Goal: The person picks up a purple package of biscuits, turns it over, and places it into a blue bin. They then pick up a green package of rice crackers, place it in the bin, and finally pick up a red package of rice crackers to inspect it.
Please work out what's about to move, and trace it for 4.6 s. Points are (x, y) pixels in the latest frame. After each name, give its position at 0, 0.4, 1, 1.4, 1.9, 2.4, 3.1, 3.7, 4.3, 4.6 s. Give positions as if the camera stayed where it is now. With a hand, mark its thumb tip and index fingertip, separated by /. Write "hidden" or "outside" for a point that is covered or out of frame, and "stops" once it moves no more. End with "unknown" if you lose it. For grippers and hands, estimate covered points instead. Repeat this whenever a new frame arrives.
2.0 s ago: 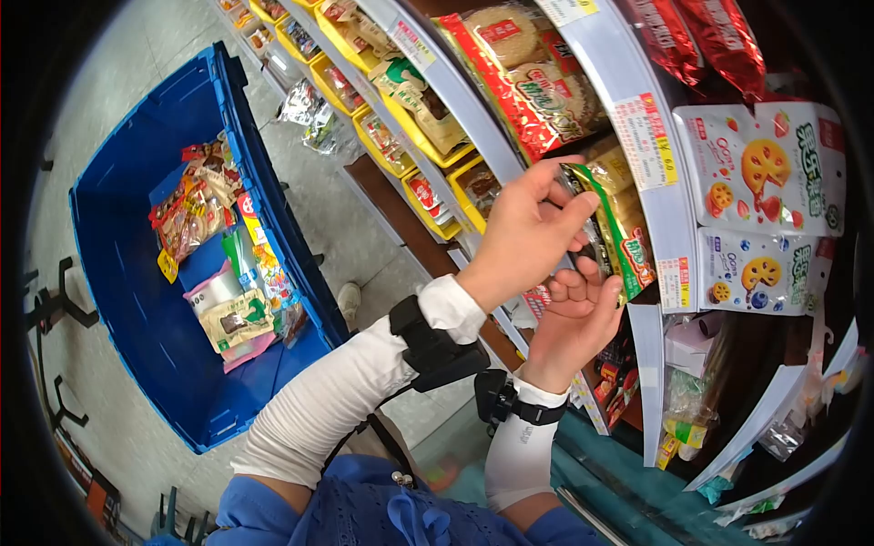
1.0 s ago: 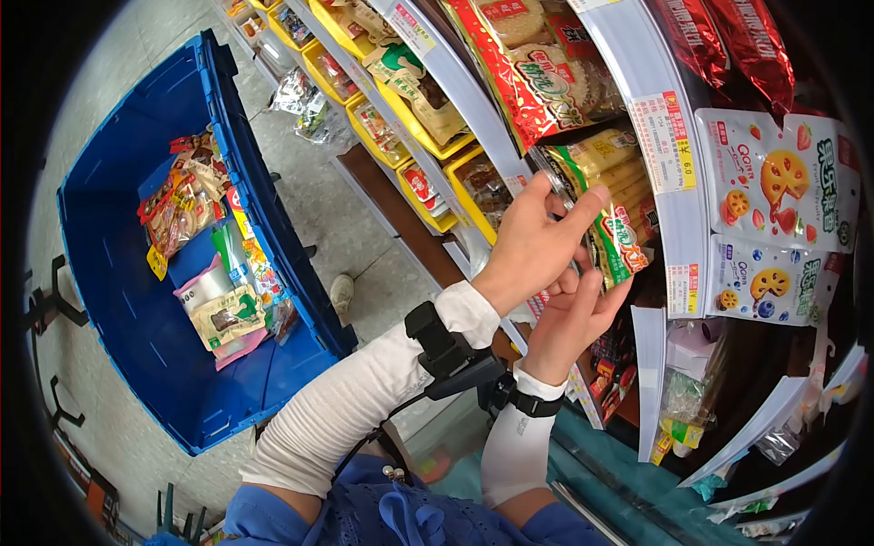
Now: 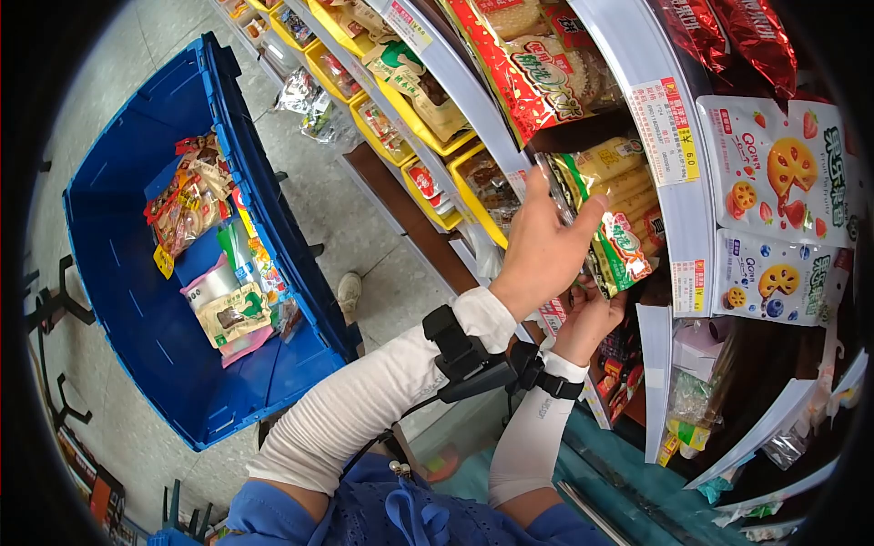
green rice cracker package: (612, 212) (615, 196) (601, 189) (580, 176) (578, 187) (548, 190) (570, 173) (597, 183) (605, 187) (610, 170)
left hand: (603, 206)/(575, 187) (597, 172)/(539, 141) (577, 180)/(531, 170) (552, 212)/(496, 140) (527, 222)/(545, 191) (496, 239)/(508, 207) (509, 217)/(530, 175) (509, 233)/(561, 162) (535, 218)/(577, 151) (571, 203)/(586, 141)
right hand: (595, 280)/(613, 264) (597, 275)/(624, 271) (595, 250)/(655, 244) (576, 251)/(630, 247) (566, 288)/(609, 271) (571, 306)/(603, 298) (576, 274)/(617, 250) (596, 269)/(639, 248) stops

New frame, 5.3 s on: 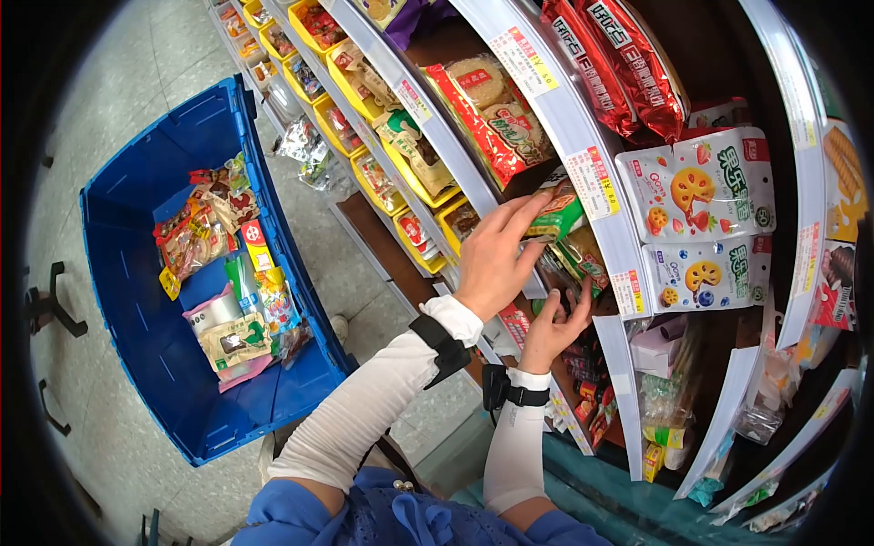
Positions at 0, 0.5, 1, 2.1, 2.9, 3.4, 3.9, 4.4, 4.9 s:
green rice cracker package: (559, 212) (558, 218) (547, 199) (544, 188) stops
left hand: (539, 247)/(545, 198) (528, 227)/(565, 211) (529, 221)/(553, 207) (540, 230)/(556, 187) (517, 254)/(531, 213) (505, 256)/(525, 220) (506, 260)/(525, 225) (477, 307)/(495, 269) (341, 404)/(344, 377)
right hand: (555, 293)/(589, 278) (553, 294)/(588, 278) (550, 294)/(588, 276) (548, 294)/(589, 277) (542, 297)/(587, 279) (538, 299)/(582, 277) (534, 306)/(579, 285) (510, 319)/(554, 298) (383, 402)/(399, 376)

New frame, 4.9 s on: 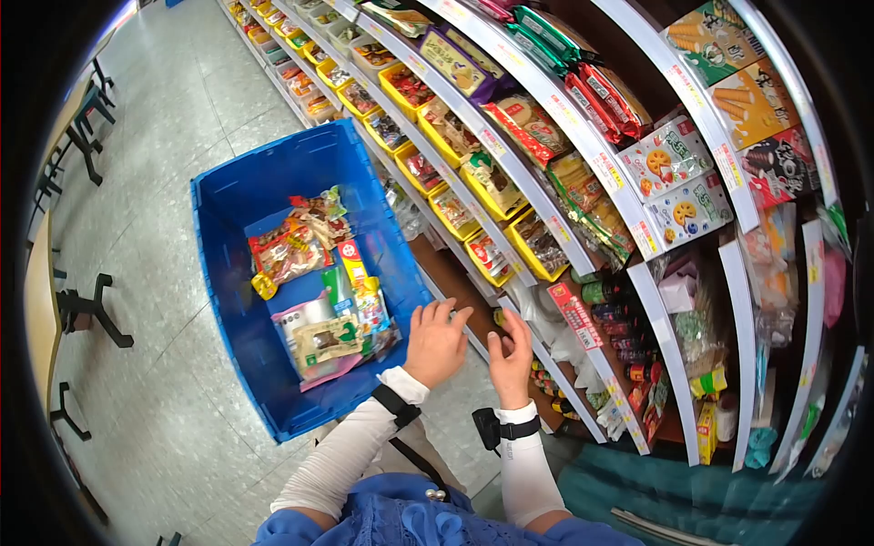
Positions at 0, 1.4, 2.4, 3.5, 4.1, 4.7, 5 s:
left hand: (462, 337)/(469, 308) (285, 382)/(293, 364) (280, 343)/(295, 331) (278, 223)/(280, 222) (285, 244)/(280, 228) (293, 256)/(284, 219) (290, 249)/(286, 217)
right hand: (492, 337)/(506, 310) (315, 410)/(325, 392) (307, 423)/(322, 412) (285, 274)/(297, 270) (296, 273)/(310, 281) (295, 270)/(295, 278) (294, 273)/(296, 277)

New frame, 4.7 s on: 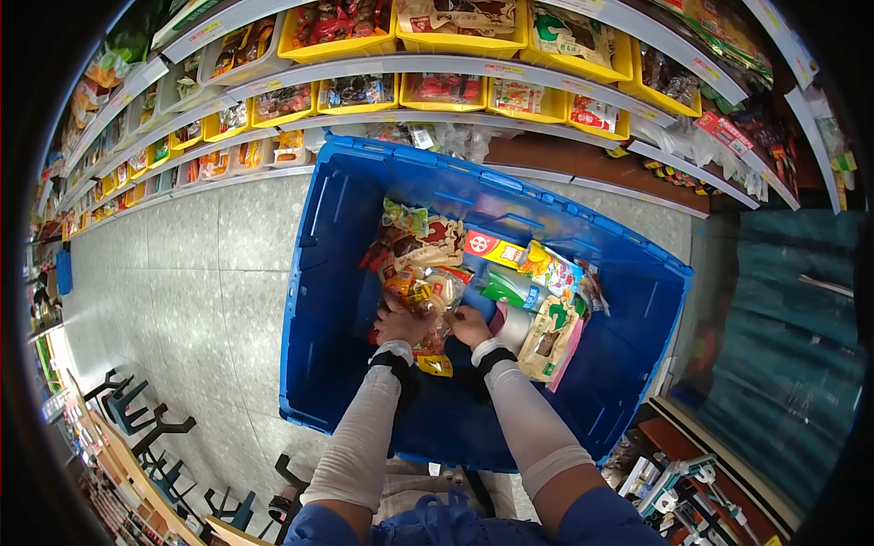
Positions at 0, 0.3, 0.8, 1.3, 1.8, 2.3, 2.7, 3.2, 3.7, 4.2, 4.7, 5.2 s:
red rice cracker package: (427, 308) (438, 312) (469, 328) (516, 382) (553, 500) outside outside outside (663, 509) (709, 515) (722, 516) (678, 529)
left hand: (438, 315)/(380, 292) (428, 314)/(380, 289) (433, 295)/(424, 292) (452, 353)/(459, 326) (504, 492)/(513, 455) (522, 529)/(528, 509) outside outside/(487, 536) outside/(542, 504) outside/(564, 533) outside/(564, 541) outside
right hand: (444, 314)/(448, 316) (454, 323)/(457, 322) (503, 351)/(504, 352) (600, 404)/(592, 374) (689, 454)/(676, 437) (680, 508)/(671, 500) (670, 520)/(674, 470) outside/(628, 509) (661, 531)/(668, 498) (678, 535)/(687, 502) outside/(686, 512) (607, 544)/(621, 505)

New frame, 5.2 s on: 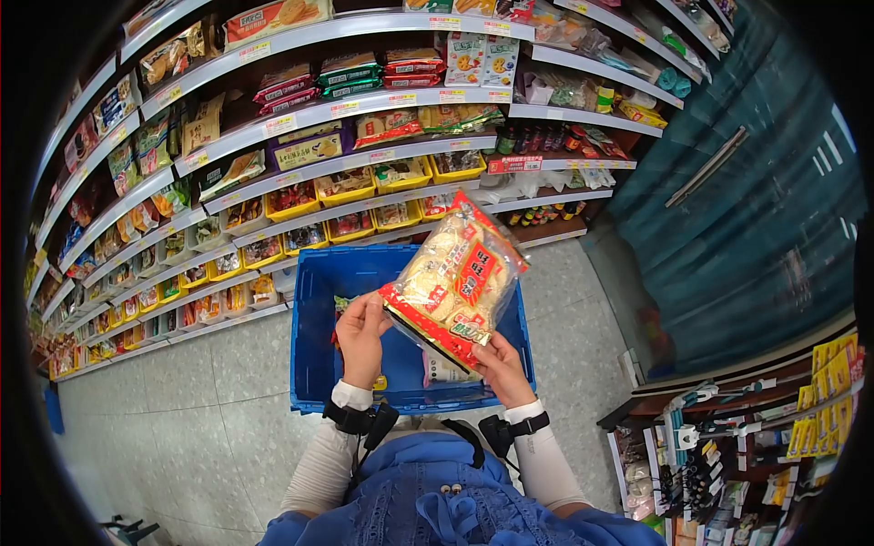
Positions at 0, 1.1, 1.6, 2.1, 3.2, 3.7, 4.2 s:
red rice cracker package: (460, 280) (416, 335) (430, 337) (458, 345) (452, 272) (457, 267) (457, 266)
left hand: (375, 297)/(388, 292) (326, 300)/(338, 302) (347, 290)/(362, 292) (409, 315)/(416, 309) (388, 286)/(407, 282) (394, 296)/(412, 287) (365, 291)/(408, 279)
right hand: (477, 346)/(474, 328) (483, 260)/(472, 265) (500, 278)/(490, 282) (525, 288)/(514, 289) (474, 327)/(487, 304) (490, 321)/(501, 293) (495, 323)/(507, 293)

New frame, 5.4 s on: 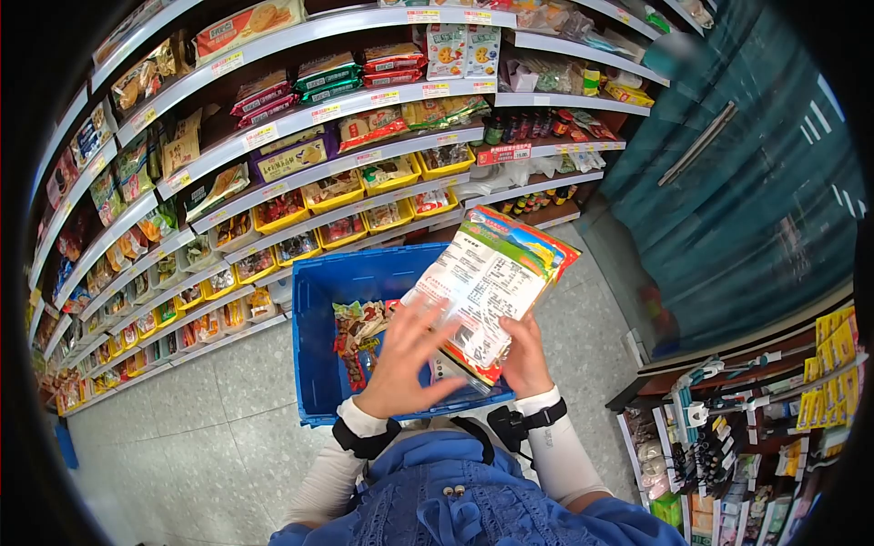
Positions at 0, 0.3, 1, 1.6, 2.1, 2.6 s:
left hand: (458, 374)/(470, 332) (410, 316)/(406, 295) (407, 321)/(408, 298) (417, 327)/(412, 296) (412, 321)/(408, 298) (412, 324)/(406, 303)
right hand: (504, 320)/(504, 291) (513, 339)/(510, 305) (516, 330)/(513, 301) (520, 329)/(517, 300) (514, 329)/(510, 303) (506, 338)/(509, 310)

